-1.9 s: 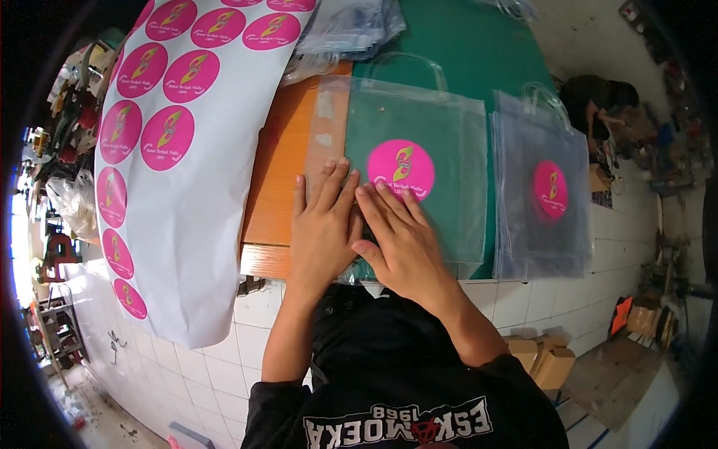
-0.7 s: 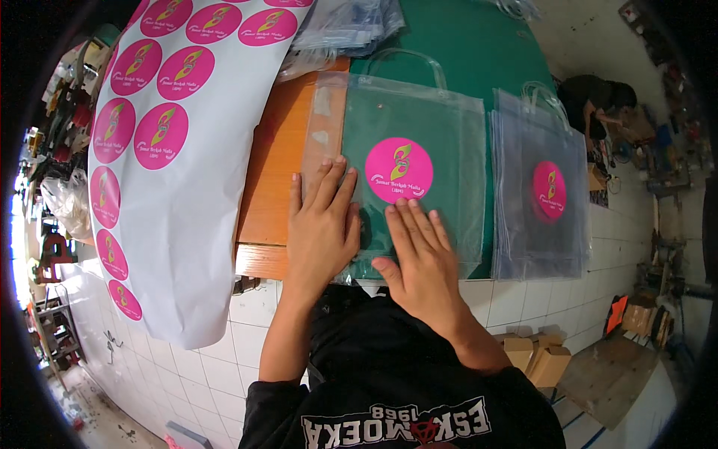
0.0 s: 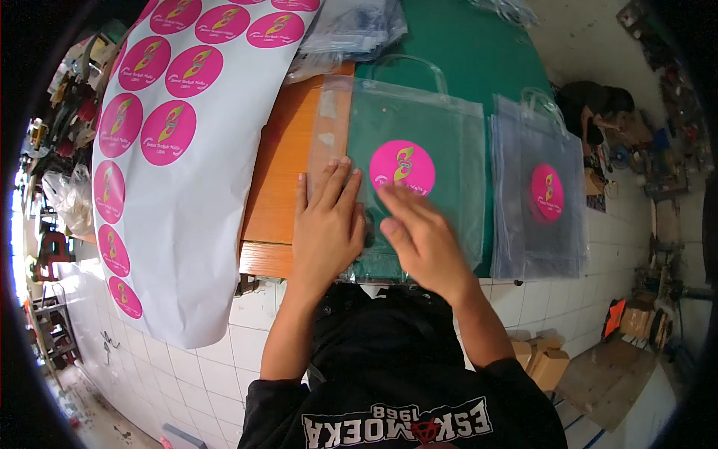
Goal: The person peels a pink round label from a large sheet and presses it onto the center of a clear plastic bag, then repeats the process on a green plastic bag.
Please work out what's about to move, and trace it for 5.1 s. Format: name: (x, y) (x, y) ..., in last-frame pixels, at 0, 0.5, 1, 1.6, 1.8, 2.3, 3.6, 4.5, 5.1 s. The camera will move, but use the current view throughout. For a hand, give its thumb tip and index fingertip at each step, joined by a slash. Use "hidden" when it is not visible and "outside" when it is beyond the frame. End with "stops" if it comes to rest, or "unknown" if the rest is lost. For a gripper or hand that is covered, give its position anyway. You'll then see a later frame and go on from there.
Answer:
right hand: (381, 222)/(384, 187) (363, 186)/(377, 148) (366, 231)/(371, 185) (423, 203)/(432, 185) (406, 187)/(411, 151) (400, 173)/(404, 143) (386, 195)/(395, 151) (399, 174)/(403, 161) (396, 216)/(410, 223)

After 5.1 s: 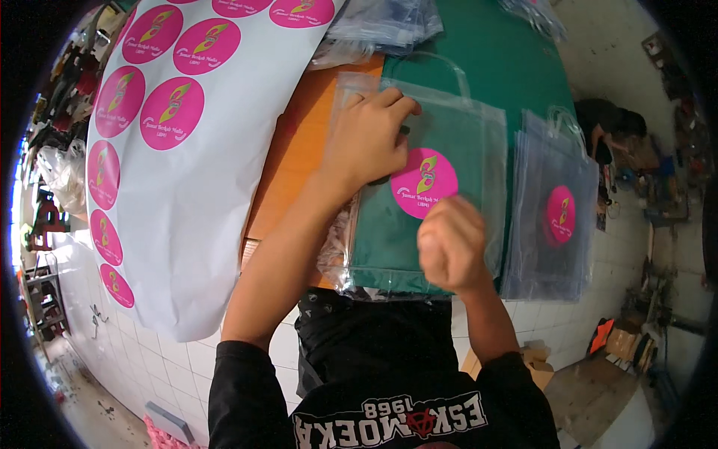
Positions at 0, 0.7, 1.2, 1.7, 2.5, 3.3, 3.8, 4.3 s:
left hand: (396, 133)/(413, 109) (405, 123)/(411, 111) (395, 117)/(407, 106) (391, 118)/(407, 105) (388, 118)/(403, 103) (384, 116)/(399, 103) (404, 121)/(412, 110) (408, 124)/(415, 112)
right hand: (415, 230)/(428, 237) (397, 191)/(413, 141) (396, 197)/(392, 161) (412, 180)/(422, 175) (388, 200)/(391, 172) (399, 193)/(401, 172) (409, 175)/(421, 138) (378, 214)/(393, 164)

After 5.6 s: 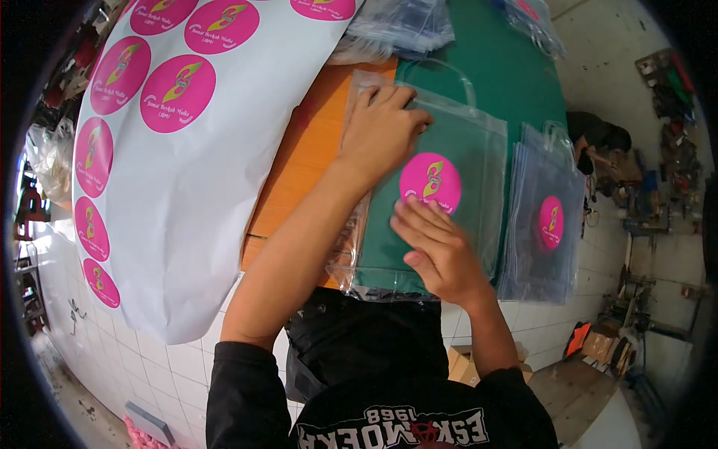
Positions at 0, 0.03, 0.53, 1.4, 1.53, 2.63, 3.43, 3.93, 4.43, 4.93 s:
right hand: (398, 250)/(401, 211) (400, 248)/(400, 214) (423, 185)/(432, 153) (415, 255)/(413, 227) (441, 217)/(442, 202) (419, 253)/(433, 209) (401, 188)/(419, 151) (421, 209)/(444, 174) (431, 240)/(451, 206) (412, 182)/(430, 146)

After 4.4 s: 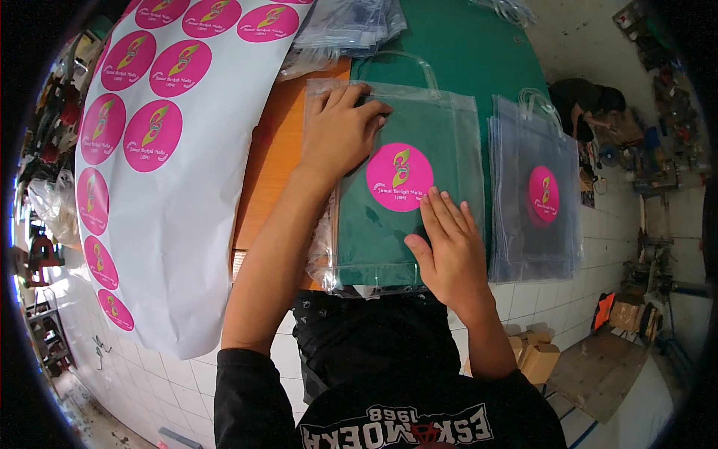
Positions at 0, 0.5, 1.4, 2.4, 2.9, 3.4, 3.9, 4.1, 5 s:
clear plastic bag with pink round label: (398, 180) (398, 180) (398, 180) (398, 180) (398, 180) (398, 180) (398, 180) (398, 180) (410, 188)
left hand: (381, 116)/(385, 106) (382, 117)/(387, 106) (382, 118)/(385, 108) (382, 118)/(386, 108) (382, 117)/(385, 107) (382, 117)/(385, 106) (381, 117)/(384, 106) (381, 118)/(384, 107) (363, 89)/(361, 68)
right hand: (411, 231)/(429, 194) (381, 176)/(397, 137) (412, 194)/(423, 160) (388, 183)/(407, 141) (358, 270)/(357, 222) (415, 223)/(428, 197) (360, 276)/(373, 226) (376, 255)/(401, 209) (401, 314)/(406, 315)

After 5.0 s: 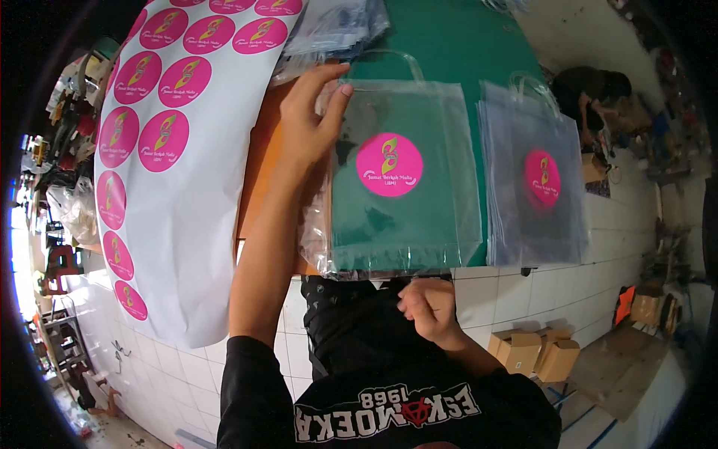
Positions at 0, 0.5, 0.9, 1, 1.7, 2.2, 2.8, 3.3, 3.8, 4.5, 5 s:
clear plastic bag with pink round label: (389, 168) (386, 168) (380, 190) (376, 195) (414, 201) (568, 168) (535, 177) (536, 181) (535, 178) stops
plain clear plastic bag: hidden hidden hidden hidden hidden hidden hidden hidden hidden (352, 10) (321, 8)
left hand: (348, 86)/(344, 67) (351, 285)/(356, 250) (327, 293)/(333, 285) (322, 297)/(318, 283) (312, 299)/(307, 254) (516, 254)/(509, 196) (507, 237)/(490, 195) (494, 249)/(476, 207) (507, 273)/(516, 239) (401, 191)/(398, 168) outside
right hand: (398, 298)/(405, 300) (437, 276)/(428, 265) (463, 272)/(436, 265) (464, 265)/(441, 256) (498, 276)/(496, 252) (608, 238)/(608, 223) (585, 227)/(588, 218) (584, 231)/(589, 222) (585, 230)/(588, 220) (528, 183)/(530, 175) (342, 40)/(342, 20)

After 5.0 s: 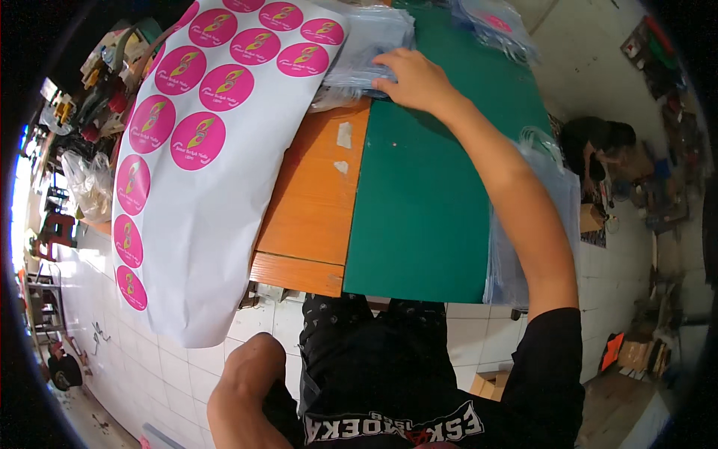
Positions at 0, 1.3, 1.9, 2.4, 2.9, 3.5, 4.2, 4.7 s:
plain clear plastic bag: (365, 47) (410, 44) (457, 50) (494, 93) (411, 209) stops
left hand: outside (385, 239)/(384, 239) (380, 158)/(355, 130) (400, 134)/(380, 98) (355, 220)/(329, 186) (394, 207)/(391, 156) (383, 183)/(386, 151) (385, 182)/(382, 144)
right hand: (375, 79)/(377, 59) (490, 44)/(489, 40) (554, 25)/(553, 27) (602, 11)/(593, 26) (483, 115)/(481, 127) (408, 259)/(430, 219) (412, 241)/(431, 203) (395, 224)/(410, 186)

